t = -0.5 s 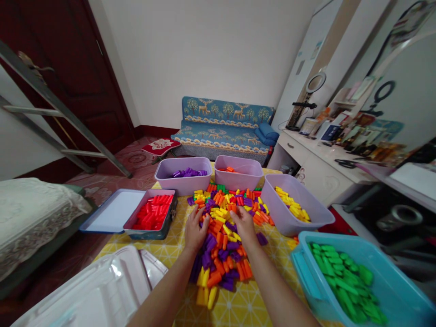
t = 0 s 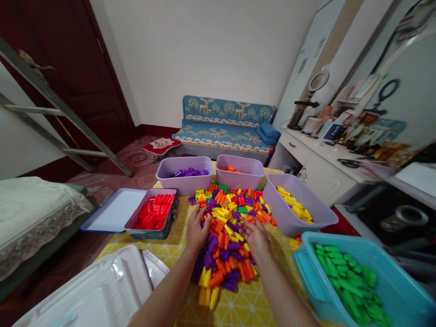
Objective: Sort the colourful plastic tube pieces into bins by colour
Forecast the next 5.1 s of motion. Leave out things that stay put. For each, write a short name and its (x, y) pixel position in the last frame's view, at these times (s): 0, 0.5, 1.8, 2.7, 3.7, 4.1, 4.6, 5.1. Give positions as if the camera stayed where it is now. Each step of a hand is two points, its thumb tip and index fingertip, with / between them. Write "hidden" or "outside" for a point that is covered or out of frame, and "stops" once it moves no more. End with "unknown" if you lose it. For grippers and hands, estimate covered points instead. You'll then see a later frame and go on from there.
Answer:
orange tube piece: (249, 219) (244, 202) hidden hidden hidden hidden hidden hidden
purple tube piece: (193, 200) (193, 200) (193, 200) (193, 200) (194, 174) hidden hidden hidden
yellow tube piece: hidden hidden hidden hidden hidden hidden (203, 201) (215, 201)
left hand: (208, 216)/(207, 207) (208, 216)/(207, 207) (208, 216)/(207, 208) (210, 211)/(214, 201) (206, 179)/(203, 178) (204, 196)/(203, 191) (202, 207)/(206, 194) (216, 203)/(217, 200)
right hand: (245, 221)/(248, 220) (242, 204)/(245, 199) (244, 226)/(248, 212) stops

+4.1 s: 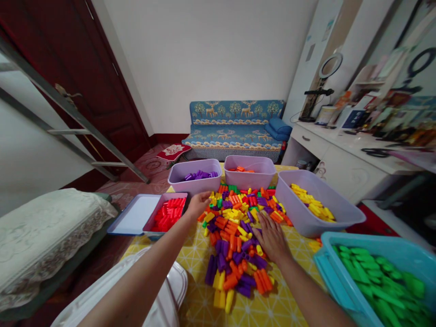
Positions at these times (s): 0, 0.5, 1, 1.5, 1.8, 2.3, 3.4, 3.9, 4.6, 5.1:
yellow tube piece: hidden (214, 203) (225, 203) (262, 212) (303, 181) hidden hidden hidden hidden hidden
green tube piece: hidden hidden hidden (220, 203) (220, 203) (220, 203) (220, 203) (214, 200) (245, 218) (259, 244)
left hand: (213, 198)/(213, 193) (213, 209)/(217, 196) (226, 204)/(227, 202) (273, 208)/(271, 202) (270, 184)/(263, 174) (214, 203)/(214, 192) (218, 210)/(215, 199) (218, 203)/(216, 201) (241, 219)/(242, 214) (210, 221)/(204, 213)

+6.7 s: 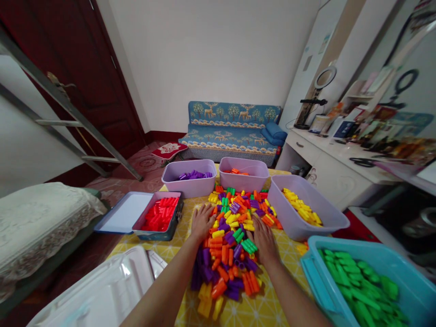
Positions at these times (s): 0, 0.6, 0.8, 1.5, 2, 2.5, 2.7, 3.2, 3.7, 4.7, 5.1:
right hand: (249, 230)/(252, 218) (249, 230)/(251, 217) (249, 230)/(251, 217) (249, 230)/(251, 217) (249, 230)/(252, 217) (249, 230)/(252, 217) (249, 230)/(252, 217) (256, 223)/(254, 211) (238, 227)/(228, 211) (240, 231)/(235, 218) (235, 231)/(230, 216)

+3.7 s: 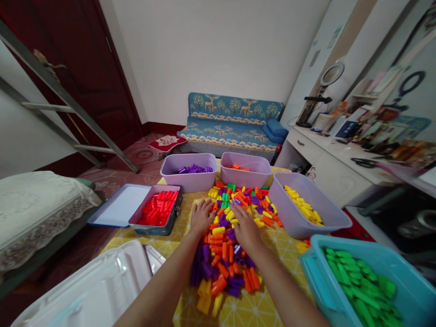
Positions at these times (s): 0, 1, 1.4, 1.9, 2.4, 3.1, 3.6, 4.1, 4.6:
yellow tube piece: hidden (235, 219) (241, 217) (250, 214) (253, 219) (322, 199) hidden hidden hidden
yellow tube piece: (219, 231) (219, 231) (219, 231) (219, 231) (219, 231) (219, 231) (219, 231) (219, 231) (237, 214)
right hand: (240, 224)/(230, 207) (241, 228)/(236, 215) (236, 227)/(231, 212) (246, 213)/(248, 211) (245, 218)/(246, 216) (309, 196)/(310, 194) (227, 232)/(221, 222) (224, 234)/(220, 232) (240, 214)/(240, 214)

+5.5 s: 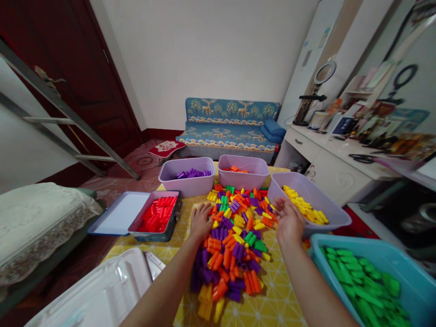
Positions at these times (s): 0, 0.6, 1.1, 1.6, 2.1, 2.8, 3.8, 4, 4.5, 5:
green tube piece: (260, 246) (260, 246) (255, 245) (252, 242) stops
orange tube piece: hidden hidden hidden hidden hidden hidden (210, 217) (210, 218) (210, 219) (214, 209)
left hand: (213, 216)/(214, 207) (213, 215)/(214, 207) (213, 215)/(214, 207) (212, 216)/(214, 207) (212, 216)/(214, 207) (213, 215)/(214, 207) (206, 209)/(209, 214) (206, 208)/(211, 211) (219, 219)/(217, 219) (218, 209)/(218, 208)
right hand: (285, 202)/(282, 200) (269, 228)/(269, 228) (259, 234)/(253, 224) (255, 237)/(250, 224) (255, 233)/(252, 221) stops

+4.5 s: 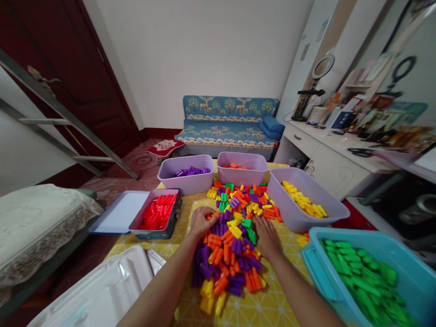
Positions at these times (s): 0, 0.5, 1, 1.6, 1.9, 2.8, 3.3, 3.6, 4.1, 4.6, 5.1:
orange tube piece: (210, 216) (214, 206) (213, 204) (229, 162) hidden hidden hidden hidden hidden hidden hidden
purple tube piece: (234, 203) (234, 203) (234, 203) (234, 203) (234, 203) (211, 187) (187, 172) hidden hidden hidden hidden
left hand: (219, 215)/(217, 216) (217, 205)/(217, 205) (219, 197)/(216, 203) (229, 165)/(228, 160) (228, 192)/(232, 186) (208, 185)/(206, 182) (186, 170)/(182, 167) (199, 199)/(200, 193) (211, 218)/(208, 208) (214, 218)/(212, 210) (214, 218)/(212, 211)

